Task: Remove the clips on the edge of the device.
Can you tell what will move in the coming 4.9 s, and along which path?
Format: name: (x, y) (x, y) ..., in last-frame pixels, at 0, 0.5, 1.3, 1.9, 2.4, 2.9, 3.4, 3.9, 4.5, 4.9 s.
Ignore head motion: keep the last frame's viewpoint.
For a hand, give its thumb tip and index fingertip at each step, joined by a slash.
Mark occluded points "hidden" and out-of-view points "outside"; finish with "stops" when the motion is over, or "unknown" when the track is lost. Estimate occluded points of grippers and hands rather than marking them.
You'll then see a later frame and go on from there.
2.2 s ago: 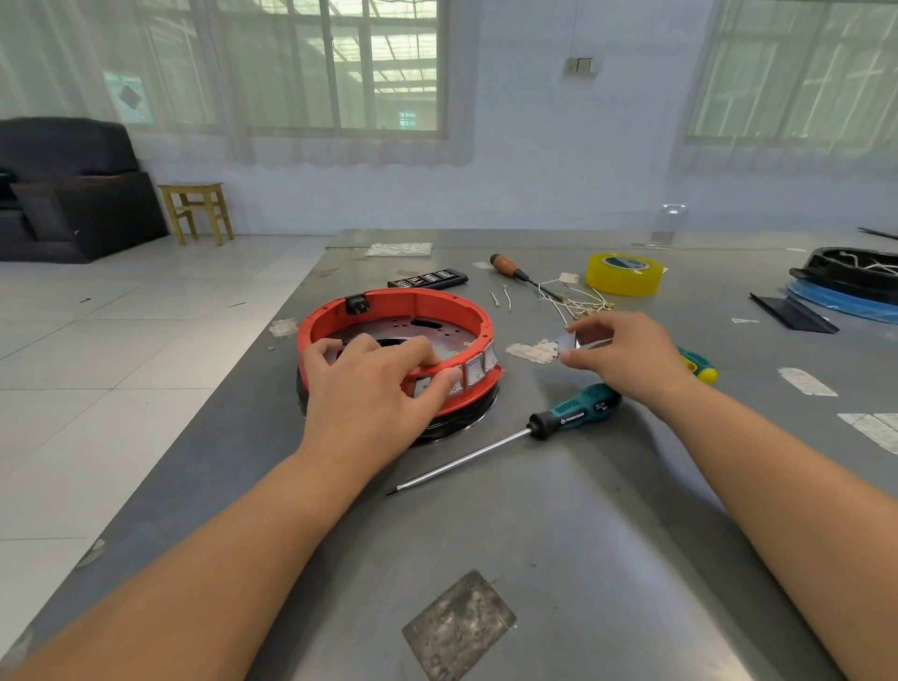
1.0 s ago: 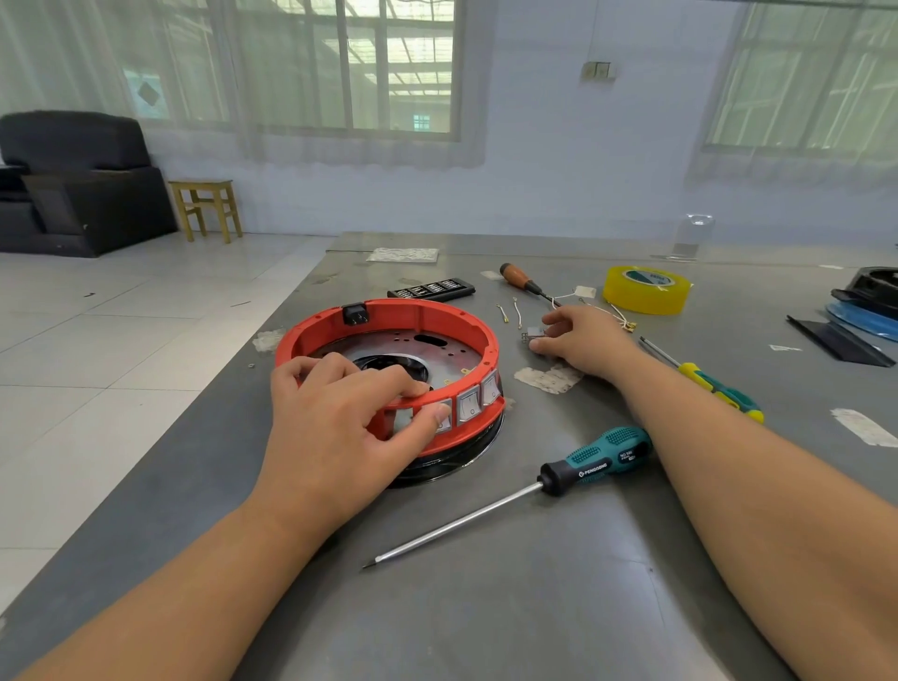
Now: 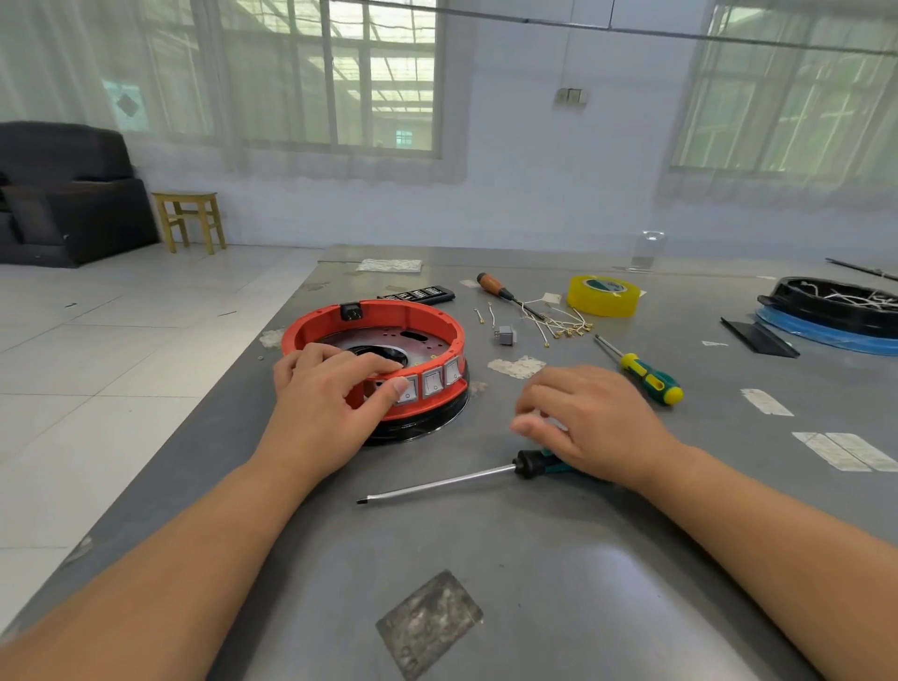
teal-handled flathead screwdriver: (516, 466) (502, 428) (521, 405) (514, 370) (520, 385) (530, 417) (520, 393) (502, 391) (533, 394) (513, 442)
left hand: (399, 376)/(401, 364) (387, 374)/(394, 363) (392, 372)/(398, 361) (399, 382)/(410, 369) (400, 383)/(411, 368) (400, 383)/(409, 366) (398, 381)/(411, 370) (414, 381)/(426, 376) (413, 385)/(424, 365) (414, 384)/(423, 355)
right hand: (512, 414)/(524, 410) (505, 425)/(507, 422) (521, 406)/(535, 413) (491, 368)/(526, 379) (494, 379)/(533, 400) (499, 409)/(549, 439) (493, 392)/(531, 409) (469, 395)/(499, 402) (506, 395)/(546, 413) (475, 447)/(521, 443)

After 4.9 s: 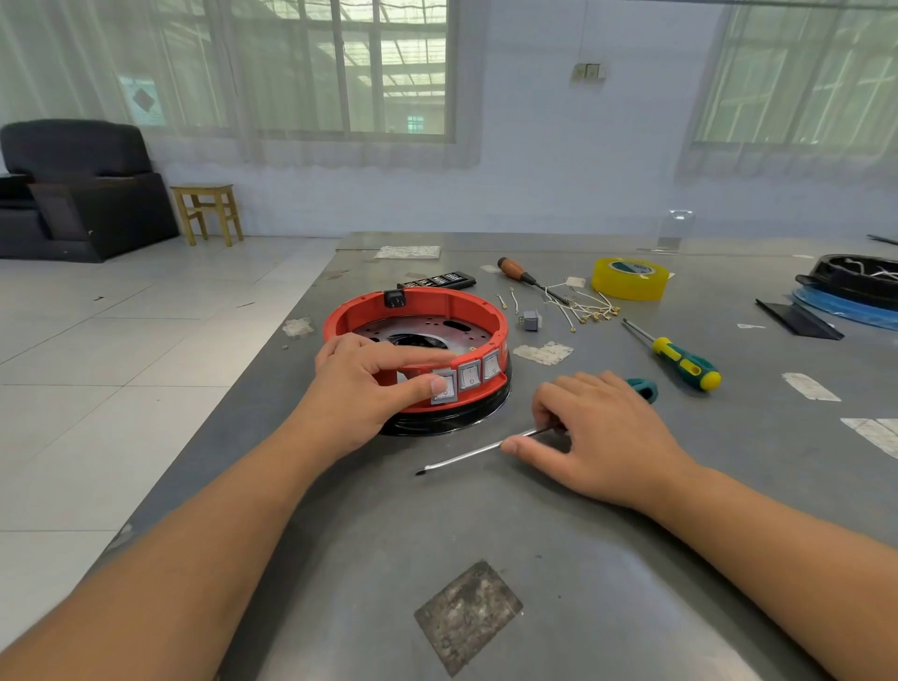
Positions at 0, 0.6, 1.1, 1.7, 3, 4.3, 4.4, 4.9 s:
teal-handled flathead screwdriver: (546, 430) (499, 450) (499, 450) (499, 450) (499, 450) (551, 412) (561, 399) (573, 383)
small gray square clip: (443, 386) (443, 386) (445, 390) hidden (540, 321) stops
left hand: (444, 371)/(451, 341) (444, 378)/(438, 351) (447, 381)/(440, 350) (427, 349)/(436, 374) (461, 359)/(450, 363) (421, 365)/(435, 343) stops
right hand: (506, 435)/(553, 431) (440, 439)/(477, 424) (443, 404)/(449, 374) (585, 324)/(599, 320) (546, 318)/(550, 294) (538, 413)/(549, 411) (553, 397)/(565, 400) (561, 382)/(583, 386)

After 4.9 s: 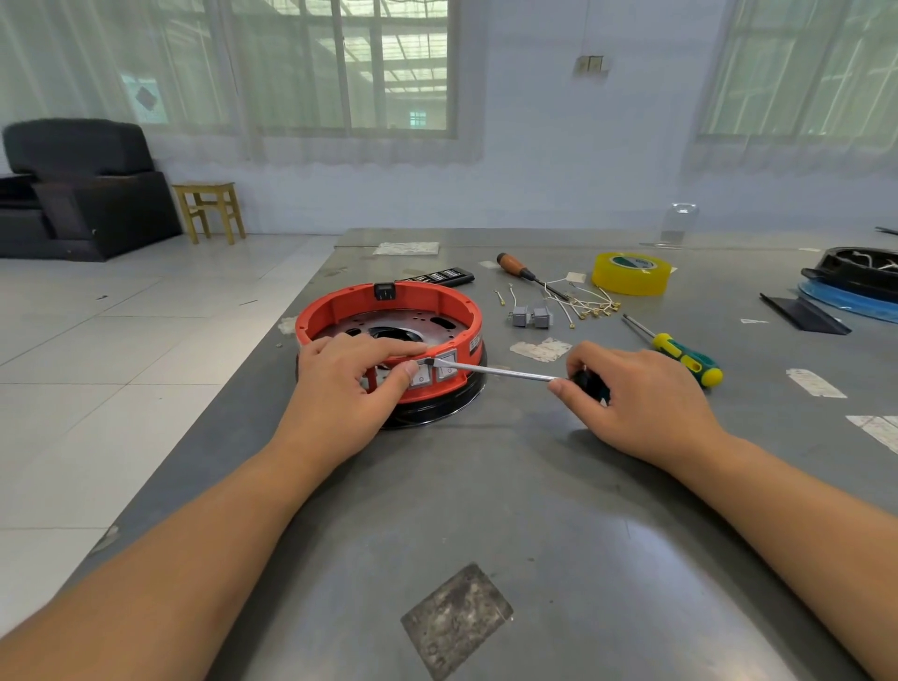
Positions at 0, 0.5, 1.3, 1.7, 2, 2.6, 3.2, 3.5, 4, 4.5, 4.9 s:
teal-handled flathead screwdriver: (568, 381) (564, 382) (557, 364) (565, 379) (566, 385) (562, 390) (548, 363) (549, 356) (550, 384) (548, 363) (556, 376)
left hand: (410, 359)/(427, 336) (403, 356)/(418, 341) (409, 368)/(421, 363) (408, 368)/(421, 354) (410, 367)/(425, 347) (405, 362)/(417, 349) (407, 362)/(423, 360) stops
right hand: (556, 380)/(579, 383) (551, 380)/(569, 390) (558, 361)/(556, 365) (556, 374)/(564, 384) (559, 379)/(568, 392) (551, 386)/(560, 392) (546, 359)/(556, 361) (550, 347)/(567, 351) (541, 379)/(558, 388) (543, 363)/(553, 362) (550, 371)/(555, 377)

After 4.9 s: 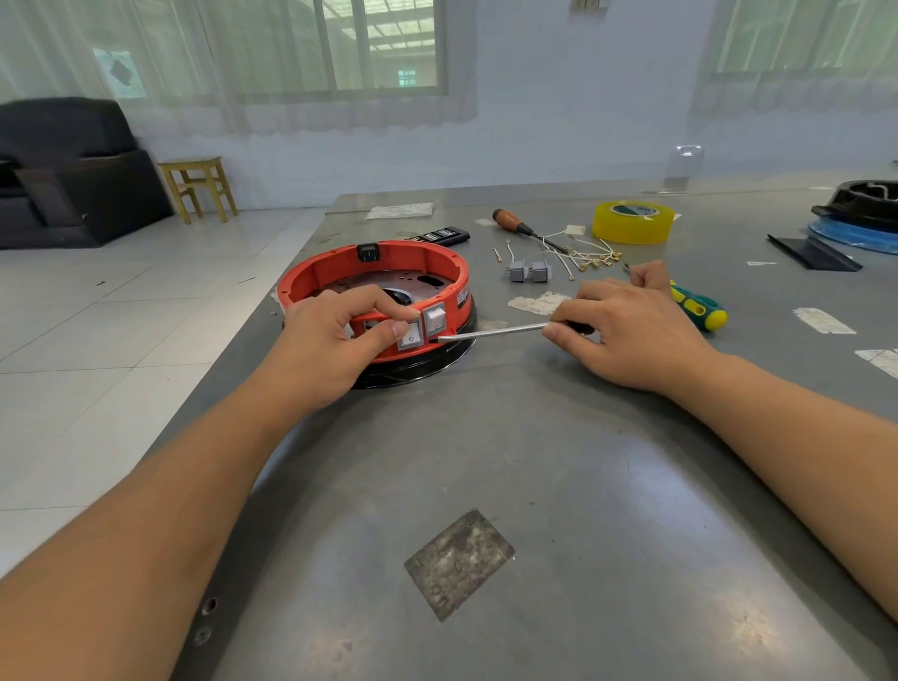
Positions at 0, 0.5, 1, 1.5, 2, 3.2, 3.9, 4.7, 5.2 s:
teal-handled flathead screwdriver: (554, 326) (535, 372) (500, 407) (489, 419) stops
small gray square clip: (410, 334) (410, 334) (410, 334) (410, 331) (405, 330) hidden (536, 260) (539, 268) (539, 268)
left hand: (405, 320)/(418, 313) (409, 322)/(416, 296) (405, 321)/(411, 301) (411, 324)/(388, 292) (421, 340)/(393, 295) (414, 301)/(410, 303) (414, 302)/(411, 302) (410, 313)/(401, 304) (412, 323)/(396, 305)
right hand: (548, 320)/(554, 328) (517, 376)/(529, 371) (468, 419)/(494, 403) (418, 357)/(416, 312) (415, 348)/(429, 326) (487, 263)/(493, 249) (509, 266)/(512, 249) (514, 408)/(506, 379) (505, 423)/(491, 401)

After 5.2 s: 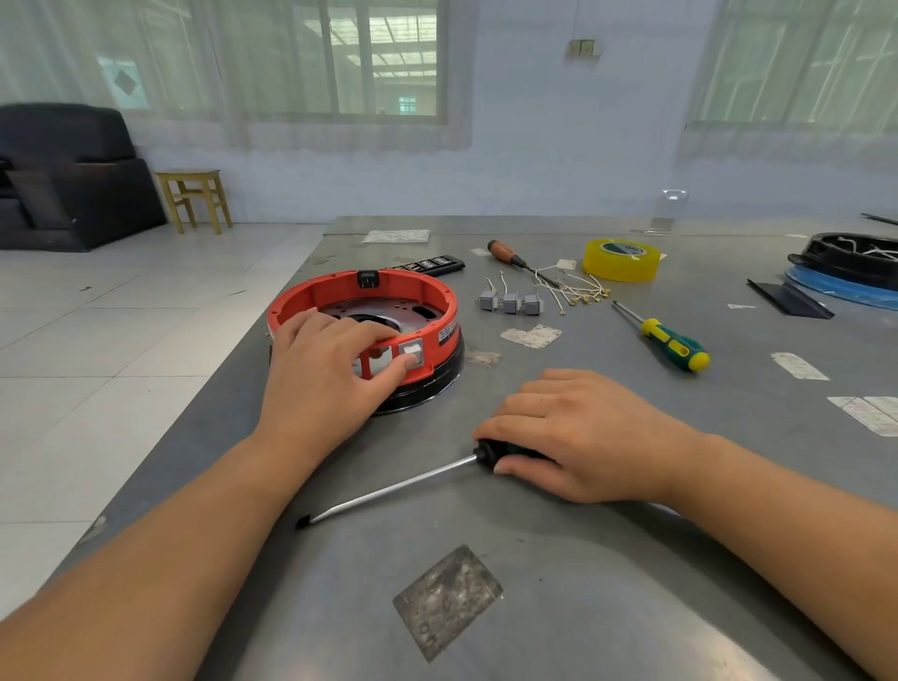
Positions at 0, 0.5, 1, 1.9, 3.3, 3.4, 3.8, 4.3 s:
teal-handled flathead screwdriver: (478, 456) (544, 387) (552, 378) (545, 341) (525, 346) (523, 342) (523, 326) (523, 348)
left hand: (407, 353)/(392, 334) (401, 349)/(395, 322) (396, 359)/(397, 332) (410, 368)/(396, 337) (388, 354)/(402, 343) stops
right hand: (496, 457)/(482, 434) (536, 388)/(544, 391) (542, 373)/(555, 382) (532, 345)/(555, 338) (494, 349)/(533, 350) (491, 345)/(530, 346) (491, 335)/(528, 327) (484, 352)/(546, 351)

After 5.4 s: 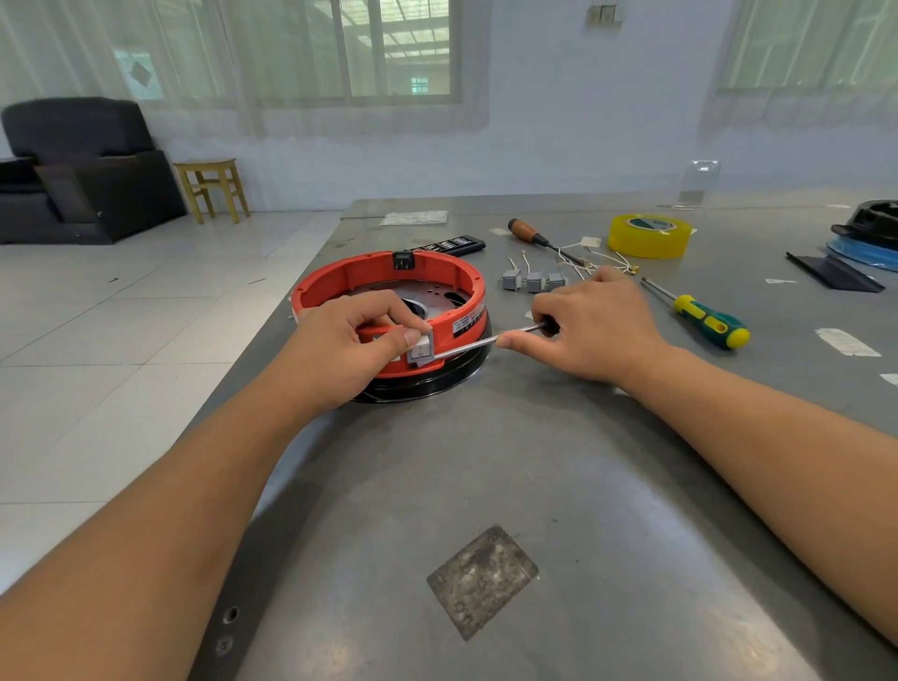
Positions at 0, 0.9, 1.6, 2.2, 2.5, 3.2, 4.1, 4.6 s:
round red and black device: (391, 320) (390, 320) (391, 317) (388, 316) (387, 314) (385, 316) (376, 303) (377, 302)
teal-handled flathead screwdriver: (543, 326) (562, 321) (519, 391) (496, 413) stops
small gray square clip: (420, 348) (420, 348) (420, 348) (420, 348) (422, 348) (443, 331) hidden hidden
left hand: (413, 328)/(426, 327) (418, 329)/(429, 322) (417, 330)/(429, 323) (411, 326)/(431, 318) (413, 323)/(403, 300) (377, 309)/(414, 313) (399, 308)/(416, 310) (398, 306)/(414, 310)
right hand: (501, 333)/(560, 330) (521, 328)/(576, 324) (479, 412)/(527, 391) (405, 372)/(435, 335) (411, 358)/(426, 330) (435, 339)/(446, 318) (470, 266)/(472, 266) (467, 271)/(470, 271)

